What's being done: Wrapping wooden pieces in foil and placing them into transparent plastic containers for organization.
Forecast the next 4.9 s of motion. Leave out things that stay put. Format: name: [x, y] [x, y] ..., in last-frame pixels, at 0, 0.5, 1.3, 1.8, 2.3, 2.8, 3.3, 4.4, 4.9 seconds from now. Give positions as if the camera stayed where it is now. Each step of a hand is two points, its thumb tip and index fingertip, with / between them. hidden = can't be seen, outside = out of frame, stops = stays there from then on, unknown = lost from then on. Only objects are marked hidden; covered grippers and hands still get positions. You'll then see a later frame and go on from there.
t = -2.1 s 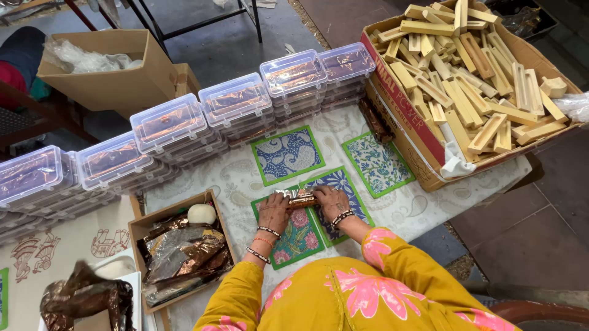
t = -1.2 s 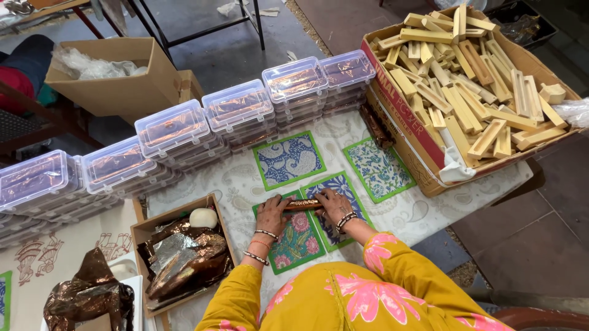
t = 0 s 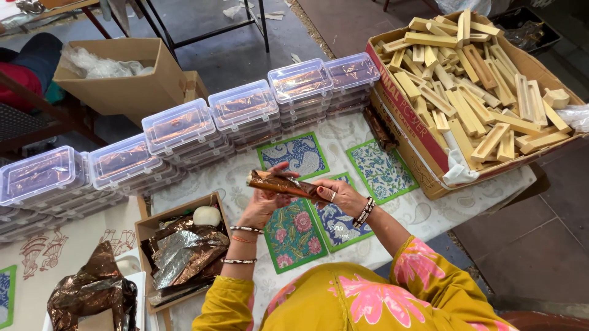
copper foil-wrapped wooden piece: [288, 187] [288, 183] [293, 174] [289, 185] [295, 181] [289, 188] [297, 183] [299, 191] [307, 183]
left hand: [289, 197]/[286, 165] [286, 190]/[277, 175] [292, 180]/[294, 163] [264, 165]/[270, 168] [262, 171]/[275, 153] [268, 176]/[269, 172] [233, 174]/[233, 143] [270, 199]/[266, 177] [277, 191]/[274, 176]
right hand: [319, 189]/[307, 188] [316, 195]/[308, 176] [323, 187]/[313, 179] [317, 194]/[307, 186] [323, 193]/[314, 185] [316, 198]/[308, 188] [324, 194]/[316, 183] [326, 200]/[321, 180] [332, 194]/[330, 174]

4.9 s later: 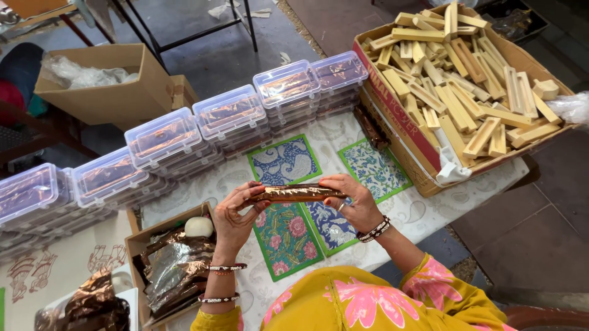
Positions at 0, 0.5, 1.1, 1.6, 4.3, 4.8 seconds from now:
copper foil-wrapped wooden piece: [298, 193] [308, 176] [364, 122] [362, 115] [358, 131] [358, 131]
left hand: [268, 203]/[264, 187] [277, 188]/[274, 177] [266, 220]/[265, 213] [268, 231]/[266, 224] unknown
right hand: [325, 203]/[321, 183] [329, 197]/[326, 177] [369, 143]/[377, 139] [366, 142]/[377, 136] [348, 210]/[350, 197] [347, 209]/[350, 196]

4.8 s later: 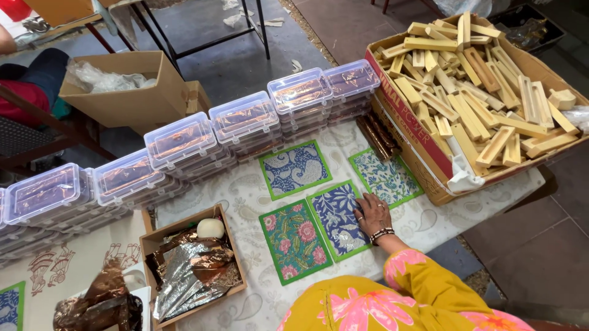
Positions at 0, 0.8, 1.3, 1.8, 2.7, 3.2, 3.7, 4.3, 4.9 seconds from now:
empty clear plastic container: hidden [290, 211] [312, 206] [308, 207] [314, 210] [314, 210] [313, 210] [310, 214] [307, 214]
white wiping cloth: [463, 177] [456, 164] [396, 146] [279, 214] [297, 204] [284, 196] [323, 182] [310, 190] [317, 194]
right hand: [356, 212]/[359, 200] [432, 165]/[442, 155] [412, 172]/[411, 163] [294, 217]/[289, 199] [304, 231]/[299, 209] [281, 228]/[281, 203] [326, 213]/[327, 193] [319, 198]/[318, 191] [318, 200]/[319, 182]

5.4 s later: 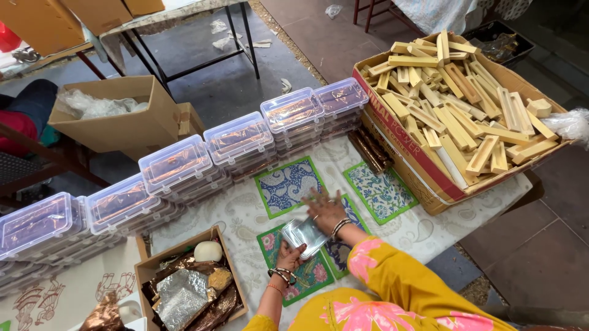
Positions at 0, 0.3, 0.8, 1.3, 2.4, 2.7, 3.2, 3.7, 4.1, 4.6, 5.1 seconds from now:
empty clear plastic container: [307, 234] [311, 231] [318, 240] [298, 227] [301, 218] [300, 241] [305, 258] [299, 244] [285, 233] [304, 241] [298, 234]
white wiping cloth: [313, 204] [321, 204] [326, 210] [325, 206] [317, 204] [325, 231] [307, 221] [300, 204] [312, 212] [312, 198] [319, 204]
left hand: [304, 245]/[294, 232] [304, 244]/[286, 226] [294, 234]/[287, 223] [274, 227]/[265, 215] [294, 232]/[279, 219] [282, 234]/[264, 220] [281, 246]/[277, 230] [282, 236]/[274, 228] [256, 234]/[254, 229] [272, 235]/[272, 225] [275, 236]/[267, 234]
right hand: [307, 211]/[301, 197] [328, 205]/[325, 191] [334, 207]/[325, 205] [328, 202]/[319, 194] [320, 213]/[320, 198] [316, 230]/[310, 209] [314, 231]/[315, 223] [308, 213]/[302, 196] [322, 214]/[313, 209] [322, 195]/[308, 198] [326, 200]/[319, 198]

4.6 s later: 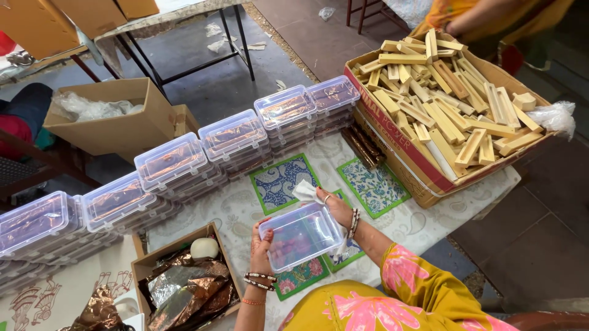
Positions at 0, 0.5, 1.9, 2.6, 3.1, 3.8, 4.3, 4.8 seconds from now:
empty clear plastic container: [300, 235] [295, 229] [308, 250] [307, 227] [309, 225] [299, 211] [324, 219] [324, 220]
white wiping cloth: [307, 193] [314, 199] [325, 224] [314, 195] [336, 212] [330, 215] [344, 191] [347, 200]
left hand: [269, 229]/[269, 220] [272, 232]/[264, 230] [287, 242]/[280, 219] [295, 231]/[281, 227] [289, 233]/[273, 219] [271, 229]/[256, 217] [294, 227]/[283, 211] [302, 232]/[282, 213]
right hand: [318, 190]/[304, 194] [321, 194]/[315, 193] [315, 224]/[323, 221] [323, 203]/[316, 187] [342, 199]/[333, 194] [342, 195]/[327, 189] [354, 169]/[333, 170] [344, 188]/[331, 181]

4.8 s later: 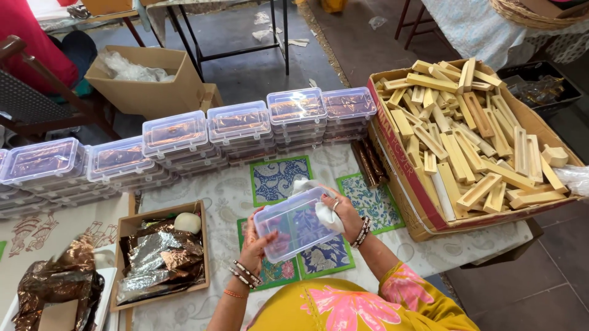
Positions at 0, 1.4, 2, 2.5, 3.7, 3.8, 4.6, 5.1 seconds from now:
empty clear plastic container: [296, 223] [306, 218] [300, 237] [274, 207] [293, 213] [290, 213] [295, 225] [303, 225]
white wiping cloth: [325, 210] [318, 195] [310, 220] [322, 189] [298, 197] [298, 196] [320, 191] [314, 187]
left hand: [271, 229]/[259, 206] [302, 233]/[291, 214] [281, 222]/[271, 202] [258, 216]/[238, 192] [291, 226]/[274, 206] [285, 223]/[267, 203] [271, 223]/[264, 202] [283, 233]/[269, 202]
right hand: [324, 197]/[315, 187] [324, 191]/[317, 181] [309, 214]/[309, 207] [331, 193]/[325, 190] [311, 203]/[310, 191] [307, 209]/[304, 198] [330, 188]/[327, 193] [335, 182]/[322, 175]

